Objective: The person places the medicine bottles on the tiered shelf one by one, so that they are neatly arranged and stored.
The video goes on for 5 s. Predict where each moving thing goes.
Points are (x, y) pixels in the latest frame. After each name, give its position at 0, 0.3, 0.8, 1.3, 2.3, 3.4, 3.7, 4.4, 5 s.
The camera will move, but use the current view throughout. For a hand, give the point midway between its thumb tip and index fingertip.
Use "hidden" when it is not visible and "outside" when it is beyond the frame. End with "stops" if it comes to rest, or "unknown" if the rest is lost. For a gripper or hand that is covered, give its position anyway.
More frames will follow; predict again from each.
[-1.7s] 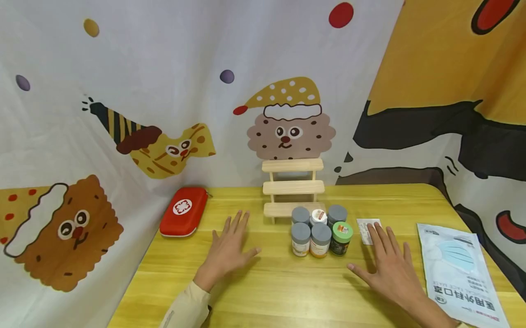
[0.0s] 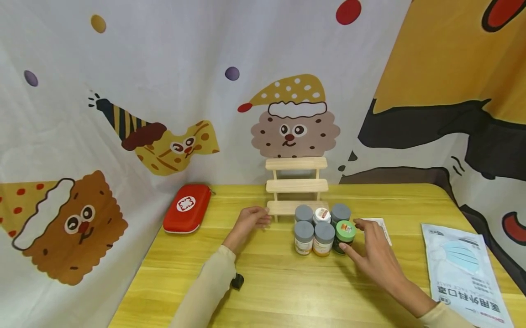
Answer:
dark bottle with green lid: (344, 237) (344, 237) (344, 237) (349, 235) (330, 205) (300, 154) (292, 149) (278, 150) (277, 149)
right hand: (351, 234) (350, 233) (348, 233) (353, 232) (334, 199) (303, 146) (295, 142) (280, 140) (282, 142)

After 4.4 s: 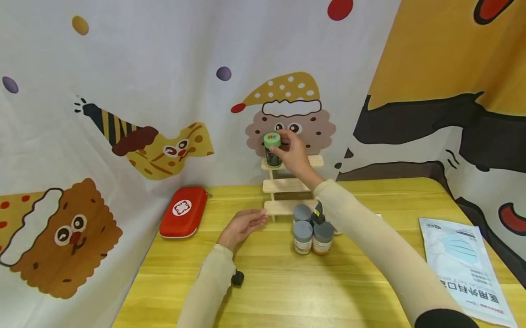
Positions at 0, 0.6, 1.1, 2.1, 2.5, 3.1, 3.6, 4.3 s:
right hand: (275, 139) (277, 141) (287, 151) (321, 198) (324, 218) (328, 231) stops

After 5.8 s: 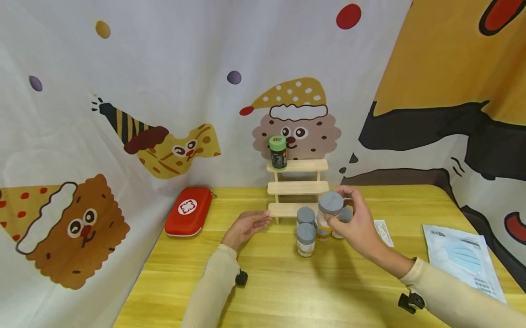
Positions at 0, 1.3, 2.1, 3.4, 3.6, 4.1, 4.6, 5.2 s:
white medicine bottle with grey lid: (330, 210) (311, 158) (298, 154) stops
right hand: (333, 204) (314, 147) (302, 142) (307, 155) (307, 163) (309, 184) (313, 205) (312, 231)

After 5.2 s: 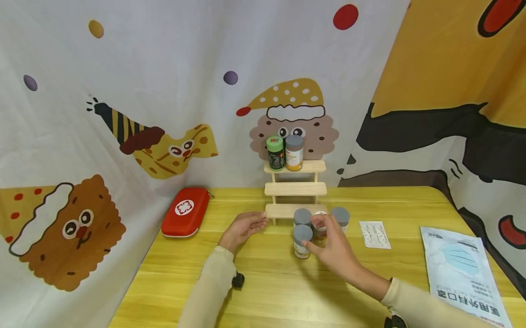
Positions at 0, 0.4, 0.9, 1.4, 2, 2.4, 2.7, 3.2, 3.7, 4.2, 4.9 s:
white medicine bottle with grey lid: (302, 241) (303, 241) (302, 242) (302, 241) (305, 242) (305, 238) (305, 232) (309, 207) (314, 177) (319, 160) (315, 152)
right hand: (309, 233) (307, 237) (306, 239) (306, 240) (308, 240) (309, 234) (308, 227) (313, 202) (318, 171) (324, 152) (320, 144)

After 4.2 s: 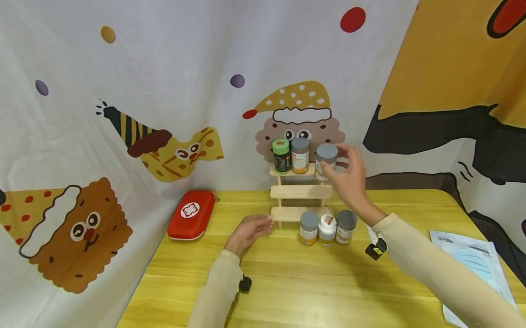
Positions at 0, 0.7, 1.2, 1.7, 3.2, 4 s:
right hand: (330, 154) (326, 146) (326, 144) (327, 146) (351, 193) (350, 218)

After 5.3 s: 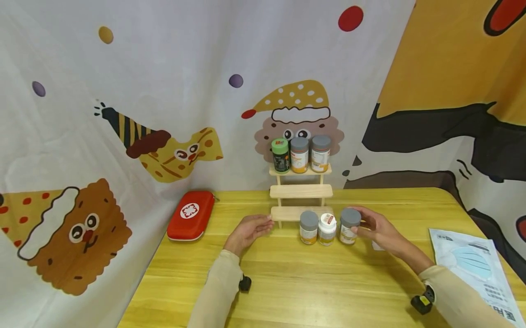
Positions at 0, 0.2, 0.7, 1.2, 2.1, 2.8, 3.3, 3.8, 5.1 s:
white medicine bottle with grey lid: (349, 226) (350, 224) (352, 214) (344, 198) (312, 187) (291, 183) (283, 181) stops
right hand: (351, 219) (353, 217) (354, 207) (346, 190) (313, 179) (292, 176) (284, 174) (283, 172) (286, 170)

